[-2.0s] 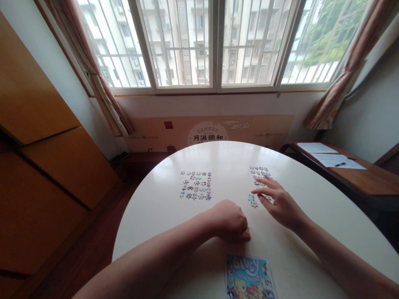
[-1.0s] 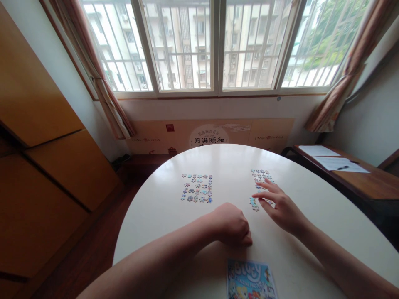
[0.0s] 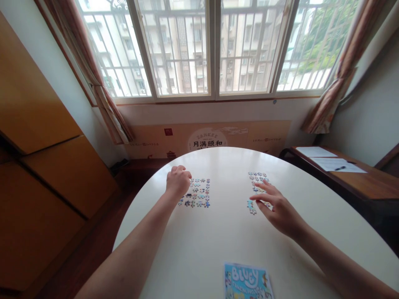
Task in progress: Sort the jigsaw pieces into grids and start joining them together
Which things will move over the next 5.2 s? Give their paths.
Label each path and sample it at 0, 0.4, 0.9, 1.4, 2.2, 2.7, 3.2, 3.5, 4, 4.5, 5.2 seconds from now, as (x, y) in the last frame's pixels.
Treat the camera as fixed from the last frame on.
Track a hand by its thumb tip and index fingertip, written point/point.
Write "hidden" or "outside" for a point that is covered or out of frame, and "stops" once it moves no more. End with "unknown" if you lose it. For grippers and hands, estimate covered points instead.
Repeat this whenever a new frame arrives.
small multicoloured jigsaw piece: (192, 180) (192, 180) (192, 180) (192, 180) (192, 180) (239, 216) (242, 217) (246, 219) (249, 213) stops
left hand: (185, 177)/(190, 180) (193, 178)/(194, 179) (207, 173)/(205, 175) (210, 176)/(209, 176) (230, 211)/(230, 213) (234, 215)/(235, 218) (239, 217)/(242, 218) (243, 219)/(245, 218) (245, 215)/(248, 214) stops
right hand: (258, 201)/(250, 201) (259, 201)/(250, 200) (259, 200)/(249, 199) (258, 199)/(249, 198) (259, 205)/(250, 202) (256, 208)/(250, 206) (253, 208)/(247, 206) (251, 209)/(246, 206) (251, 210)/(244, 208) (250, 210)/(245, 207) (258, 202)/(252, 200)

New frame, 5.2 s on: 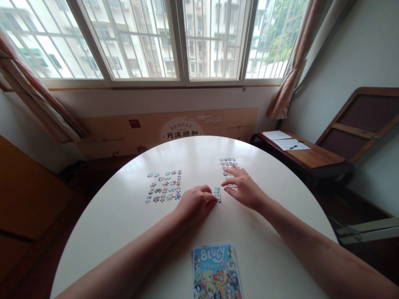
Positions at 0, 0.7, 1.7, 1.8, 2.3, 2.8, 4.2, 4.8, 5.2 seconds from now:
left hand: (213, 201)/(218, 203) (214, 200)/(217, 202) (215, 198)/(215, 203) (216, 198)/(212, 204) (217, 199)/(209, 205) (215, 199)/(212, 205) (217, 201)/(217, 204) (214, 205)/(210, 208) (172, 184)/(168, 190)
right hand: (226, 188)/(221, 187) (228, 191)/(225, 193) (227, 183)/(227, 186) (227, 181)/(229, 188) (228, 177)/(234, 191) (227, 178)/(234, 191) (226, 196)/(223, 197) (225, 189)/(222, 190) (227, 186)/(222, 186)

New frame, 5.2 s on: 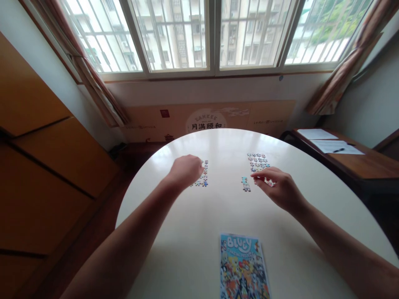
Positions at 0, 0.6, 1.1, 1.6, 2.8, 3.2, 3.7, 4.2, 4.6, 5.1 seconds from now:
small dark patterned jigsaw piece: hidden hidden hidden hidden (239, 182) (242, 183) (243, 184) (249, 187) (248, 191) (247, 192)
left hand: (201, 169)/(196, 174) (183, 184)/(186, 179) (181, 184)/(185, 181) (181, 187)/(181, 184) (243, 179)/(233, 179) (245, 181)/(239, 178) (246, 184)/(241, 181) (241, 186)/(242, 184) (239, 191)/(247, 189) (243, 191)/(246, 193)
right hand: (257, 179)/(251, 178) (257, 179)/(252, 177) (257, 181)/(250, 180) (255, 182)/(249, 182) (250, 184)/(248, 183) (247, 188)/(246, 187) (247, 186)/(245, 189) (255, 190)/(250, 190) (251, 193)/(247, 193) (251, 193)/(246, 193)

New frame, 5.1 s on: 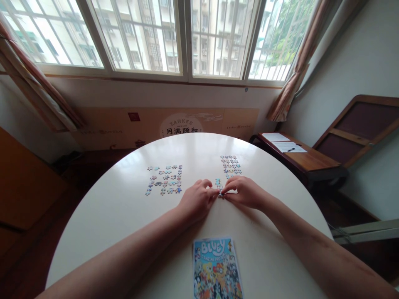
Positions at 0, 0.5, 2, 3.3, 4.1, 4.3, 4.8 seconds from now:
left hand: (217, 195)/(221, 196) (217, 195)/(221, 196) (214, 195)/(222, 194) (217, 197)/(223, 191) (158, 181)/(162, 182) (164, 185)/(164, 183) (163, 187)/(165, 186)
right hand: (225, 196)/(220, 197) (225, 195)/(221, 196) (228, 183)/(225, 185) (229, 187)/(225, 188) (227, 185)/(223, 186) stops

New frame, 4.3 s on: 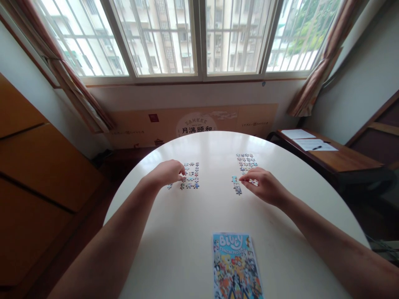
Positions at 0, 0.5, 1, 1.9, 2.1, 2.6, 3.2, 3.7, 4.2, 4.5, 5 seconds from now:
small pinkish jigsaw piece: (183, 179) (184, 179) (198, 185) (231, 200) (230, 200) (232, 199) (237, 194) (238, 196) (240, 193) stops
left hand: (183, 179)/(183, 178) (182, 180)/(184, 180) (180, 174)/(180, 174) (228, 202)/(237, 194) (226, 196)/(230, 194) (229, 202)/(229, 203) (233, 196)/(236, 194) (233, 197)/(236, 197) (237, 194)/(240, 195) (237, 194)/(239, 195) (231, 191)/(237, 190)
right hand: (243, 182)/(239, 182) (243, 182)/(239, 183) (242, 183)/(238, 185) (243, 186)/(238, 187) (244, 186)/(238, 187) (245, 189)/(238, 192) (243, 190)/(239, 194) (243, 190)/(238, 194) (245, 190)/(239, 194) (244, 191)/(239, 194) (242, 193)/(238, 194)

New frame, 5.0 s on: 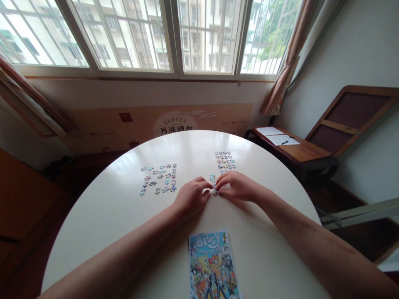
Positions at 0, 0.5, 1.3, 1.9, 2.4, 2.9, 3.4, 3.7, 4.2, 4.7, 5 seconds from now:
left hand: (208, 192)/(214, 190) (208, 195)/(219, 194) (206, 190)/(212, 194) (209, 193)/(210, 198) (205, 196)/(203, 201) (142, 168)/(144, 174) (132, 174)/(137, 175) (131, 177)/(136, 175) (137, 173)/(135, 176) (156, 167)/(161, 169) (166, 170)/(170, 169)
right hand: (219, 192)/(215, 194) (219, 190)/(215, 190) (222, 196)/(218, 195) (220, 194)/(220, 194) (224, 182)/(238, 186) stops

